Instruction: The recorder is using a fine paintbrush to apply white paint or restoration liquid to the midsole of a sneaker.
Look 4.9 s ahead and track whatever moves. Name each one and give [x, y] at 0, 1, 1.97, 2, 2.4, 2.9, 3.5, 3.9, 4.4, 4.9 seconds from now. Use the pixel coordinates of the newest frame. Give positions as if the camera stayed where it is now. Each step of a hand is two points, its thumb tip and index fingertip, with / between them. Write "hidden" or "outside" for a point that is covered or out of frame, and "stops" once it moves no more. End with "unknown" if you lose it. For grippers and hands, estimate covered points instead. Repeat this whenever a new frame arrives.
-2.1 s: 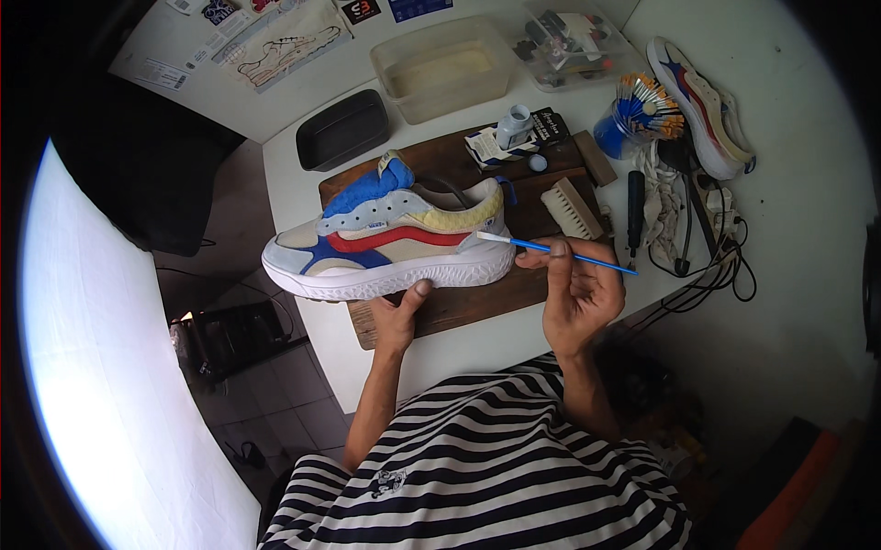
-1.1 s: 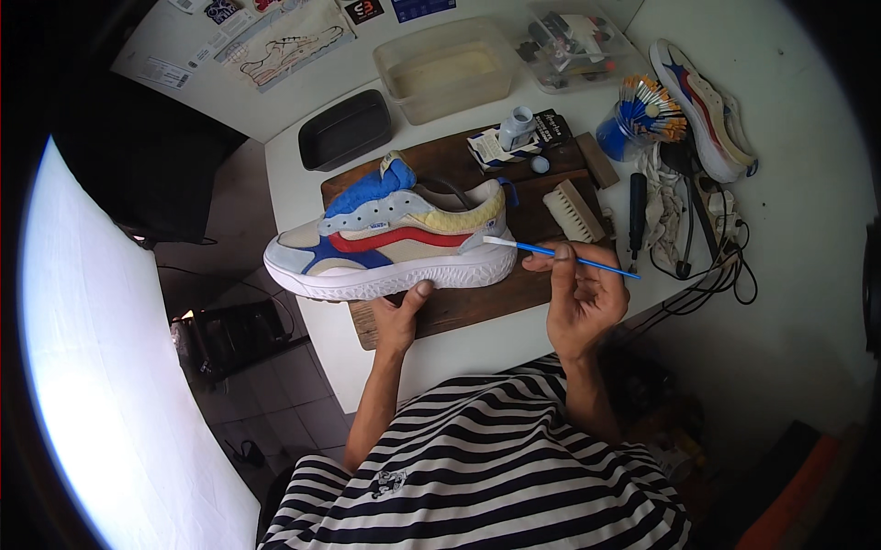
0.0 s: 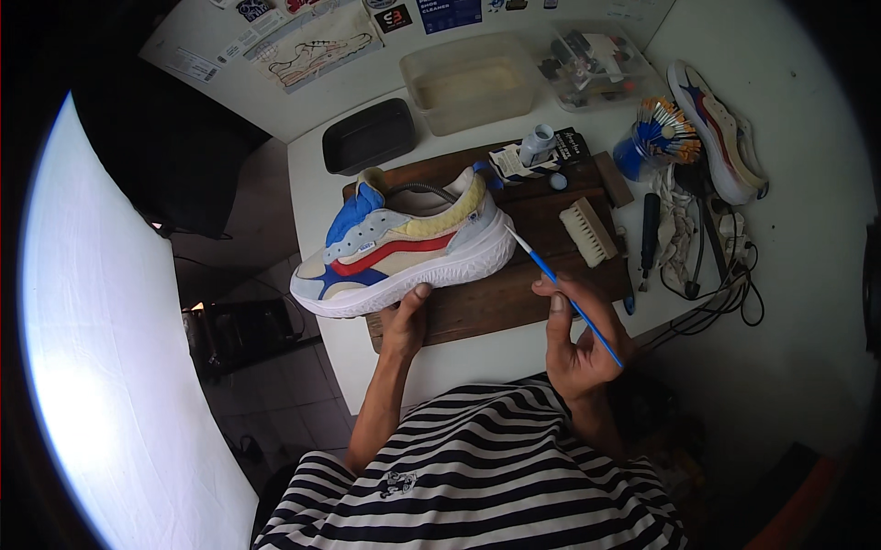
multicolored Vans sneaker: [403, 247] [405, 250] [404, 252] [404, 252] [405, 251] [405, 251] [407, 252] [407, 252] [401, 246] [443, 267]
fine blue paintbrush: [562, 290] [514, 297] [506, 297] [500, 306] [506, 298] [499, 308] [529, 293] [530, 291] [588, 303] [678, 303]
left hand: [422, 290]/[418, 268] [422, 290]/[415, 264] [425, 291]/[421, 266] [426, 291]/[423, 267] [429, 290]/[424, 269] [429, 291]/[427, 270] [430, 292]/[425, 269] [434, 292]/[431, 273] [422, 292]/[419, 266] [427, 308]/[444, 276]
right hand: [559, 297]/[567, 279] [511, 293]/[512, 277] [510, 288]/[511, 275] [506, 292]/[507, 280] [508, 290]/[509, 277] [502, 300]/[503, 287] [519, 292]/[523, 277] [520, 290]/[525, 276] [593, 312]/[599, 294] [705, 318]/[693, 300]

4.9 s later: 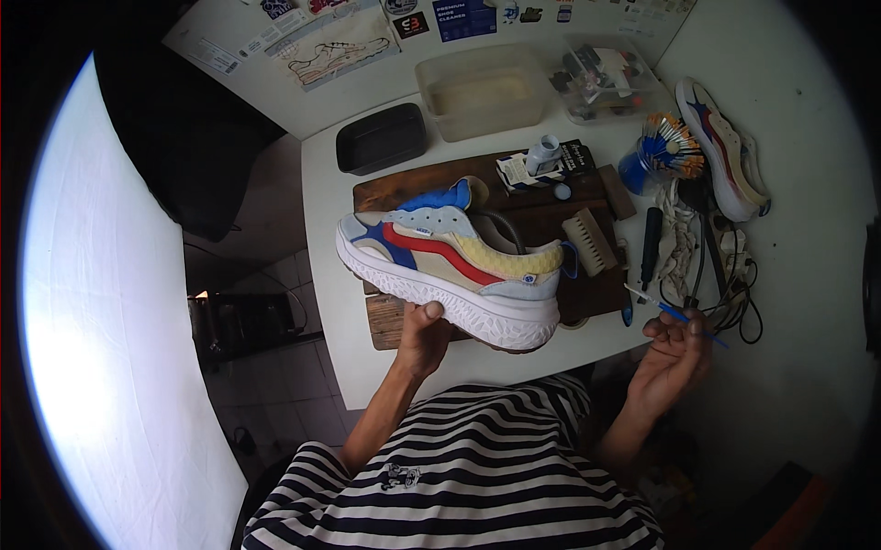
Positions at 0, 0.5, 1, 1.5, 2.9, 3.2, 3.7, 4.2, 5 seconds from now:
multicolored Vans sneaker: [447, 268] [443, 274] [431, 258] [425, 300] [403, 257] [469, 109] [481, 157] [519, 84] [618, 38]
left hand: [429, 306]/[448, 277] [462, 327]/[461, 306] [445, 306]/[440, 278] [439, 306]/[460, 290] [447, 267]/[445, 238] [397, 185]/[436, 117] [470, 179]/[542, 161] [484, 88]/[566, 99] [584, 18]/[613, 42]
right hand: [700, 330]/[689, 311] [700, 330]/[690, 314] [680, 315]/[676, 300] [692, 313]/[687, 297] [697, 308]/[691, 294] [704, 325]/[700, 310] [709, 330]/[707, 316] [703, 327]/[700, 314] [689, 316]/[689, 308]

